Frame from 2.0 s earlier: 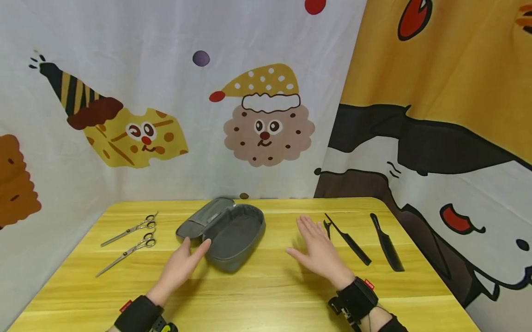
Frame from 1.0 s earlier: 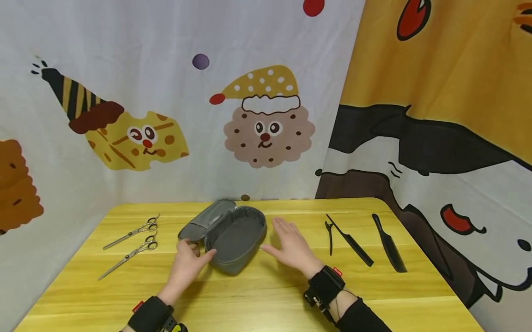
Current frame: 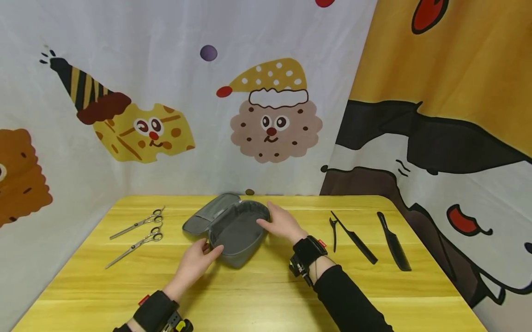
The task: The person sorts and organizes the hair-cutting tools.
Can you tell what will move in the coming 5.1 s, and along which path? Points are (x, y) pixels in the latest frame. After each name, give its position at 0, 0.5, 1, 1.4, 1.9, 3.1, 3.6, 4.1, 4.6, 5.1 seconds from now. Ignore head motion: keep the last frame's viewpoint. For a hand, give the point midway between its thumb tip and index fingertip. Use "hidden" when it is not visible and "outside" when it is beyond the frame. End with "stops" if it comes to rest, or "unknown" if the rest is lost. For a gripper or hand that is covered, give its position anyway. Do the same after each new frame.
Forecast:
gray zippered tool case: (232, 231) (234, 232) (242, 237) (257, 237) (265, 240) (270, 239) stops
left hand: (217, 245) (215, 246) (215, 240) (227, 234) (237, 234) (242, 230) (239, 228) (204, 223) (169, 223) (143, 234)
right hand: (263, 212) (267, 221) (282, 232) (296, 244) (302, 252) (307, 247) (304, 238) (305, 232) (302, 226) (293, 227)

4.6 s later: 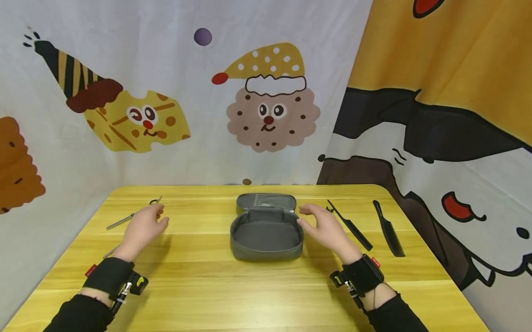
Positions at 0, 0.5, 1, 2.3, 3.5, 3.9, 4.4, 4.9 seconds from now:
silver hair-cutting scissors: (135, 235) (135, 235) (135, 235) (143, 232) (143, 227) (162, 205) (181, 198) (197, 199)
left hand: (165, 215) (139, 226) (134, 233) (137, 237) (142, 226) (159, 207) (177, 199) (196, 202)
right hand: (300, 215) (291, 217) (275, 224) (242, 237) (213, 235) (211, 223) (207, 222) (205, 226)

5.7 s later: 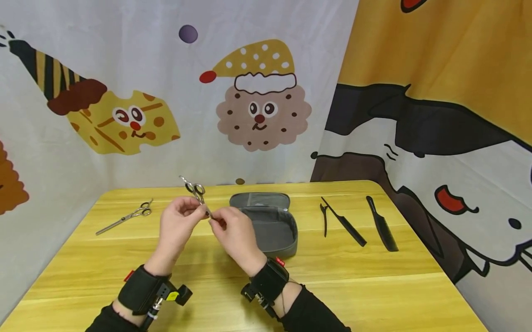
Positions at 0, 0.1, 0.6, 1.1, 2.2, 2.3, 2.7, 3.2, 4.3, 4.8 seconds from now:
silver hair-cutting scissors: (205, 207) (208, 207) (227, 204) (238, 204) (250, 205) (251, 205) (248, 207) (240, 205) (222, 208) (218, 212)
left hand: (204, 207) (205, 206) (188, 194) (187, 195) (224, 214) (224, 215) (221, 215) (219, 209) (200, 212) (195, 217)
right hand: (211, 221) (213, 220) (231, 212) (244, 212) (261, 200) (261, 201) (259, 204) (270, 199) (293, 195) (290, 199)

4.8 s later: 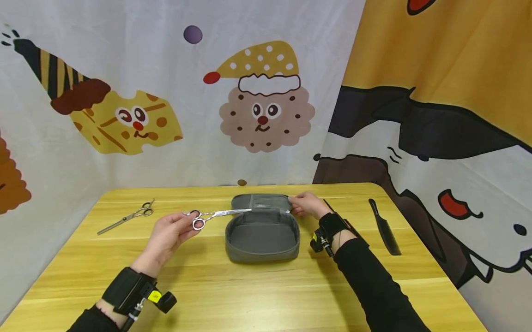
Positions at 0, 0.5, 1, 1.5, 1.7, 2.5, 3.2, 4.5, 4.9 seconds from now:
silver hair-cutting scissors: (220, 214) (218, 217) (218, 215) (215, 215) (215, 213) (219, 207) (216, 195) (222, 187) (228, 188)
left hand: (197, 218) (195, 220) (195, 219) (192, 219) (192, 219) (197, 214) (195, 201) (203, 189) (208, 187)

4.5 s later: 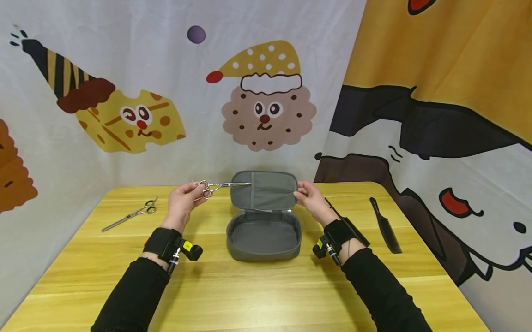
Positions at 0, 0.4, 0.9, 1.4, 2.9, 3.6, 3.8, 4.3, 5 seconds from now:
silver hair-cutting scissors: (224, 185) (230, 186) (237, 185) (242, 185) (257, 186) stops
left hand: (206, 187) (210, 185) (218, 184) (224, 184) (238, 185) (243, 184) (243, 184) (241, 184) (221, 181)

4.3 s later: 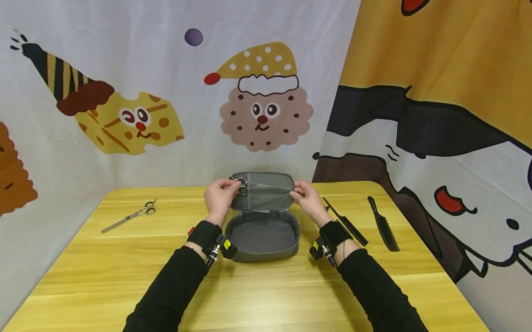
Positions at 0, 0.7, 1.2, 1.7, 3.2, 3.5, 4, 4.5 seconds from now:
silver hair-cutting scissors: (256, 185) (256, 186) (256, 185) (256, 184) (257, 191) (257, 195) stops
left hand: (239, 184) (219, 181) (224, 195) (230, 198) (231, 202) stops
right hand: (292, 191) (292, 191) (292, 191) (291, 190) (291, 197) stops

